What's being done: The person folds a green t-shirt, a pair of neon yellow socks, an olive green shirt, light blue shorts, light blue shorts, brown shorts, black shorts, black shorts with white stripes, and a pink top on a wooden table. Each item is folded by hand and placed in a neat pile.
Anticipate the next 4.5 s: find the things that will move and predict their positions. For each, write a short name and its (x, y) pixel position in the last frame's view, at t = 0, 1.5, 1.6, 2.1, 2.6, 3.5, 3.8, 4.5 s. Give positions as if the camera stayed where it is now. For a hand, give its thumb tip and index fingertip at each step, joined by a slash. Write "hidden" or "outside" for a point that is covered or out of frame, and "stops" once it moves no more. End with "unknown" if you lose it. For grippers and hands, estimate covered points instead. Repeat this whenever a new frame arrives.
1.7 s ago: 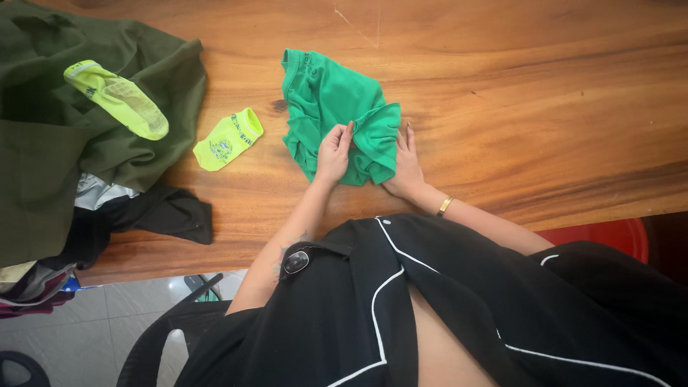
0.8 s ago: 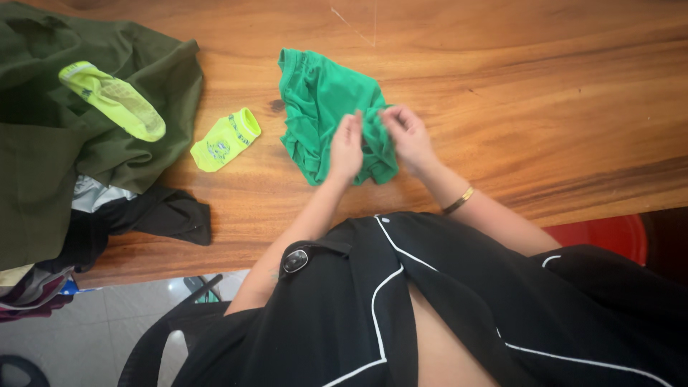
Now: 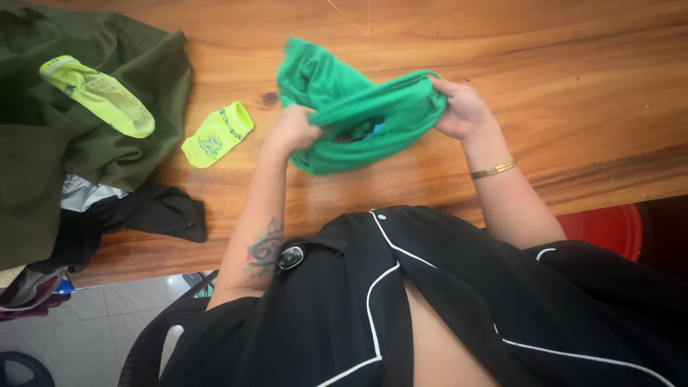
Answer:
green t-shirt: (360, 116) (373, 110) (374, 108) (371, 113) (372, 114) (378, 103) (362, 143) (367, 105)
left hand: (319, 131)/(319, 122) (300, 99)/(321, 94) (295, 100)/(310, 93) (303, 96)/(291, 92) (309, 107)/(324, 104) (295, 111)/(313, 97) (288, 119)/(318, 113) (348, 150)/(336, 161)
right hand: (430, 76)/(414, 75) (427, 109)/(419, 87) (431, 94)/(427, 75) (432, 110)/(408, 86) (427, 95)/(423, 81) (457, 68)/(434, 65) (450, 173)/(453, 154) (398, 110)/(400, 84)

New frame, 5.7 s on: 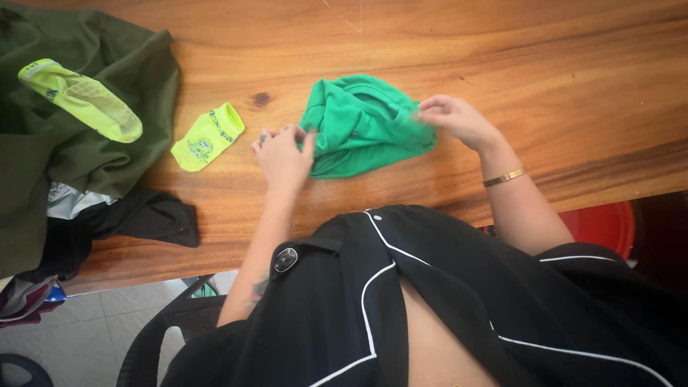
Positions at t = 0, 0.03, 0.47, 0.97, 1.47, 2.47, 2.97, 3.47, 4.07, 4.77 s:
green t-shirt: (363, 127) (364, 127) (372, 98) (372, 92) (356, 92) (363, 133) (376, 87) (391, 39) (395, 67) (380, 57)
left hand: (314, 135)/(303, 140) (319, 139)/(304, 141) (242, 81)/(261, 76) (220, 141)/(217, 125) (271, 27)/(239, 8) (284, 116)/(271, 108) unknown
right hand: (422, 116)/(418, 112) (418, 122)/(416, 116) (491, 53)/(470, 45) (556, 78)/(544, 59) (423, 24)/outside (431, 118)/(439, 101) unknown

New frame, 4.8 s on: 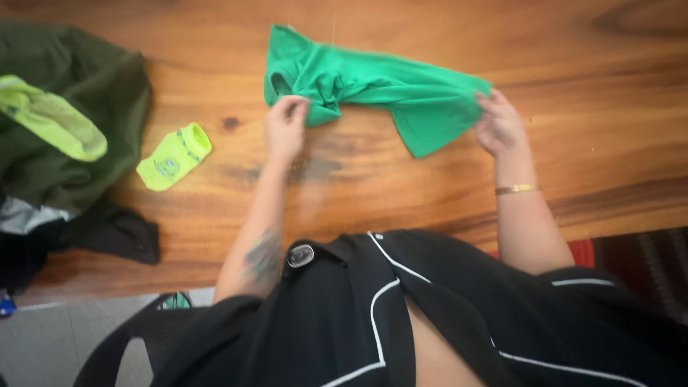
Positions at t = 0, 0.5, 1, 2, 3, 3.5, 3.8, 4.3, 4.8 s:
green t-shirt: (371, 86) (372, 95) (371, 101) (364, 107) (350, 106) (323, 112) (342, 96) (365, 76) (365, 114)
left hand: (306, 103)/(304, 98) (300, 111)/(312, 101) (302, 124)/(297, 118) (301, 147)/(305, 141) (310, 172)/(294, 175) (178, 155)/(152, 109) unknown
right hand: (481, 99)/(482, 89) (337, 125)/(345, 112) (347, 112)/(350, 119) (354, 143)/(357, 143) (451, 109)/(461, 116) (531, 99)/(542, 72) unknown

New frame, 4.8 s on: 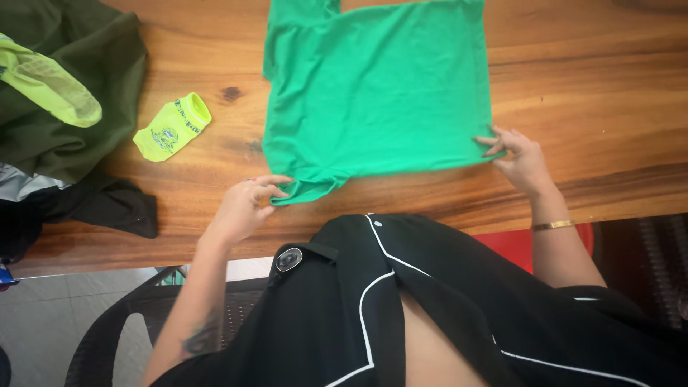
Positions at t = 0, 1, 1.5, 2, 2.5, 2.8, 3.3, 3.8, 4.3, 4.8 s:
green t-shirt: (371, 95) (366, 114) (367, 72) (376, 102) (374, 82) (375, 88) (380, 88) (379, 97) (380, 91) (381, 103)
left hand: (272, 207)/(283, 194) (154, 8)/(151, 18) (241, 196)/(260, 194) (260, 150)/(274, 146) (265, 115)/(269, 128) (274, 120)/(264, 121) (326, 138)/(300, 105) (298, 41)/(285, 40) (264, 22)/(273, 13) (263, 134)/(276, 135)
right hand: (493, 157)/(491, 155) (541, 20)/(540, 4) (514, 120)/(504, 111) (512, 127)/(500, 119) (498, 92)/(499, 109) (498, 113)/(502, 122) (437, 119)/(456, 85) (473, 53)/(486, 34) (489, 13)/(497, 19) (522, 78)/(514, 69)

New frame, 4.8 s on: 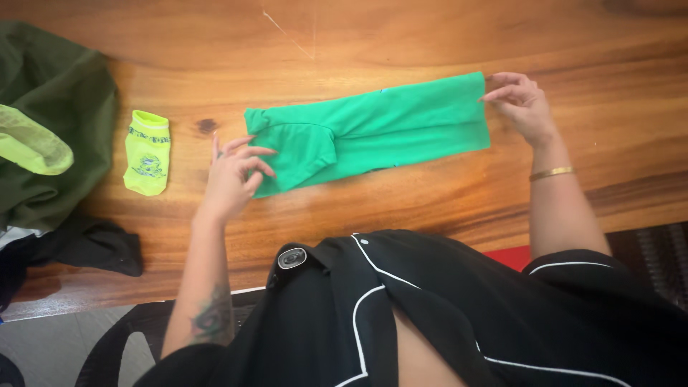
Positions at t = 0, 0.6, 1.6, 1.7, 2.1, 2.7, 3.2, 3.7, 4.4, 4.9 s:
green t-shirt: (368, 132) (380, 138) (345, 144) (340, 144) (332, 148) (336, 148) (423, 71) outside outside outside
neon yellow sock with orange sole: (147, 153) (147, 153) (147, 153) (147, 153) (147, 153) (147, 153) (147, 153) (147, 153) (147, 153) (184, 103)
neon yellow sock with grayish sole: (29, 141) (29, 141) (29, 141) (29, 141) (29, 141) (29, 141) (29, 141) (23, 118) (16, 95) (294, 166)
left hand: (254, 169)/(267, 169) (289, 124)/(261, 105) (290, 123)/(324, 107) (281, 128)/(312, 116) (297, 147)/(296, 123) (312, 132)/(280, 111) (367, 126)/(375, 136) (334, 121)/(343, 123) (56, 102)/(12, 101) (312, 181)/(305, 172)
right hand: (502, 102)/(493, 94) (435, 111)/(456, 81) (365, 135)/(370, 106) (332, 149)/(333, 119) (379, 130)/(373, 111) (363, 136)/(376, 102) (453, 48)/(442, 30) outside (345, 114)/(331, 96) (235, 104)/(238, 85)

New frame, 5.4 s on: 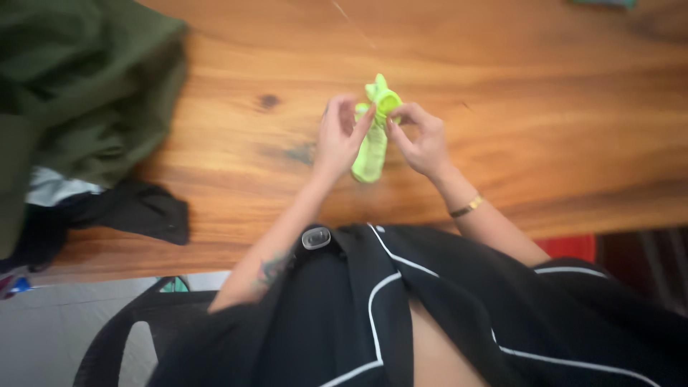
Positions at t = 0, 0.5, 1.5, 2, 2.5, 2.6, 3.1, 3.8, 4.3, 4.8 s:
neon yellow sock with orange sole: (383, 99) (407, 135) (402, 136) (401, 149) (408, 129) (406, 129) (422, 93) stops
neon yellow sock with grayish sole: (369, 151) (369, 151) (369, 151) (369, 151) (369, 151) (369, 151) (389, 160) (400, 138) (390, 138) (388, 133)
left hand: (370, 117)/(356, 107) (368, 124)/(374, 119) (377, 117)/(387, 119) (390, 122)/(400, 125) (371, 125)/(372, 122) (370, 119)/(369, 121) (372, 138)/(361, 133) (373, 147)/(362, 131) (360, 130)/(371, 129) (355, 121)/(349, 101)
right hand: (392, 122)/(396, 115) (410, 117)/(402, 113) (413, 125)/(392, 121) (413, 132)/(390, 133) (426, 129)/(412, 123) (433, 122)/(424, 116) (408, 122)/(408, 126) (385, 139)/(381, 131) (398, 139)/(394, 134) (391, 135)/(398, 132)

